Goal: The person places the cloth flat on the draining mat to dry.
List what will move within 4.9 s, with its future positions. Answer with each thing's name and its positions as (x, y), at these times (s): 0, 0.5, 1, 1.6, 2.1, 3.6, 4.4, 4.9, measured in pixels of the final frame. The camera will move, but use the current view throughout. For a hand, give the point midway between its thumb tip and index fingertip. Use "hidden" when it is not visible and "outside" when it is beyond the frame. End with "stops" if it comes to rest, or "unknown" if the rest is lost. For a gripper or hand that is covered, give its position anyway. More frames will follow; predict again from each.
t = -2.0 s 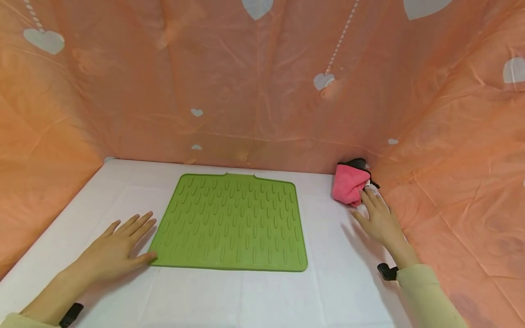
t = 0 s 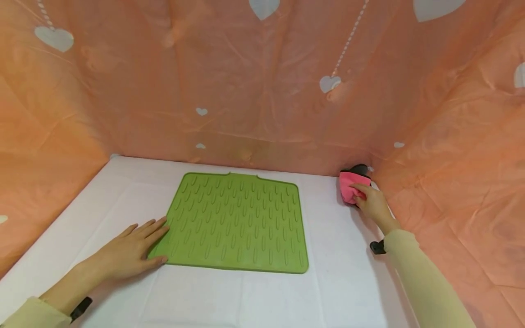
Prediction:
pink cloth with black trim: (355, 185) (355, 188) (336, 175) (272, 178) (244, 206) (247, 217) (254, 214) (254, 217)
right hand: (350, 191) (359, 185) (345, 174) (280, 180) (247, 215) (257, 212) (273, 204) (274, 207)

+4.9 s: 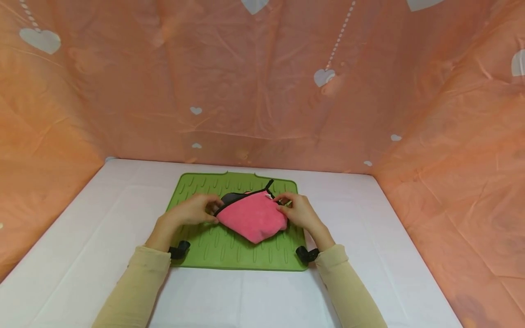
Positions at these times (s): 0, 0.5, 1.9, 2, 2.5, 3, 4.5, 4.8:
pink cloth with black trim: (252, 216) (252, 204) (243, 211) (242, 212) (243, 214) (243, 216) (239, 212) (238, 218)
left hand: (219, 214) (212, 194) (207, 201) (206, 207) (203, 223) (203, 221) (204, 189) (206, 200)
right hand: (273, 205) (275, 192) (272, 208) (270, 214) (268, 233) (268, 236) (268, 209) (266, 220)

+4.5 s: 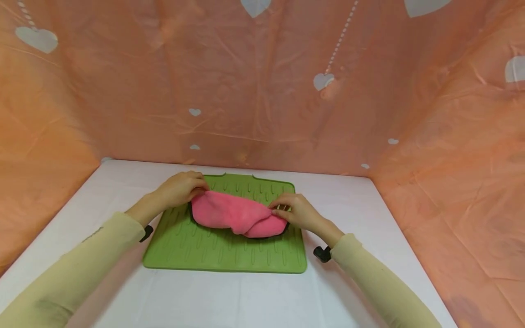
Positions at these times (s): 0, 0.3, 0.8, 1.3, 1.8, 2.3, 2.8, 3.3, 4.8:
pink cloth with black trim: (238, 215) (236, 220) (238, 218) (237, 218) (236, 211) (237, 203) (237, 206) (237, 206) (242, 209)
left hand: (202, 192) (204, 203) (190, 198) (190, 206) (183, 192) (192, 186) (193, 193) (211, 218) (213, 196)
right hand: (267, 212) (264, 222) (265, 205) (263, 208) (279, 179) (288, 176) (287, 184) (259, 223) (272, 213)

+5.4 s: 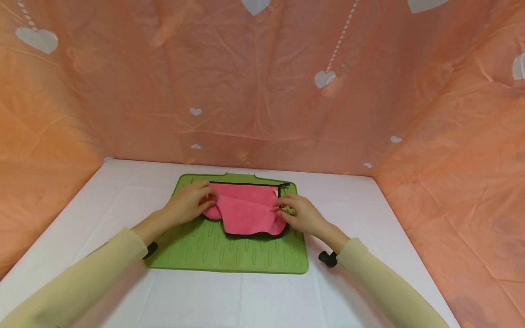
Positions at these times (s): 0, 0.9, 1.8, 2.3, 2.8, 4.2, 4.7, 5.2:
pink cloth with black trim: (244, 209) (238, 208) (235, 205) (232, 220) (233, 222) (232, 221) (231, 226) (231, 225)
left hand: (212, 202) (209, 219) (194, 211) (185, 234) (187, 245) (180, 256) (172, 264) (177, 241)
right hand: (271, 212) (256, 235) (272, 217) (260, 246) (274, 229) (277, 245) (274, 257) (277, 237)

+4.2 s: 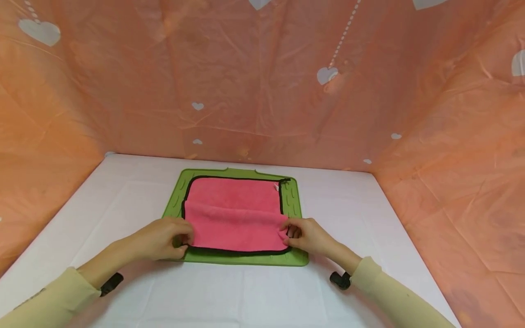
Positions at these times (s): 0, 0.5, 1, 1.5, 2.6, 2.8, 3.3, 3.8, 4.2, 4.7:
left hand: (183, 249) (176, 257) (181, 235) (191, 186) (195, 187) (194, 185) (196, 184) (198, 179) stops
right hand: (279, 239) (276, 251) (279, 232) (276, 196) (277, 193) (277, 192) (274, 189) (272, 190) (275, 187) (278, 183)

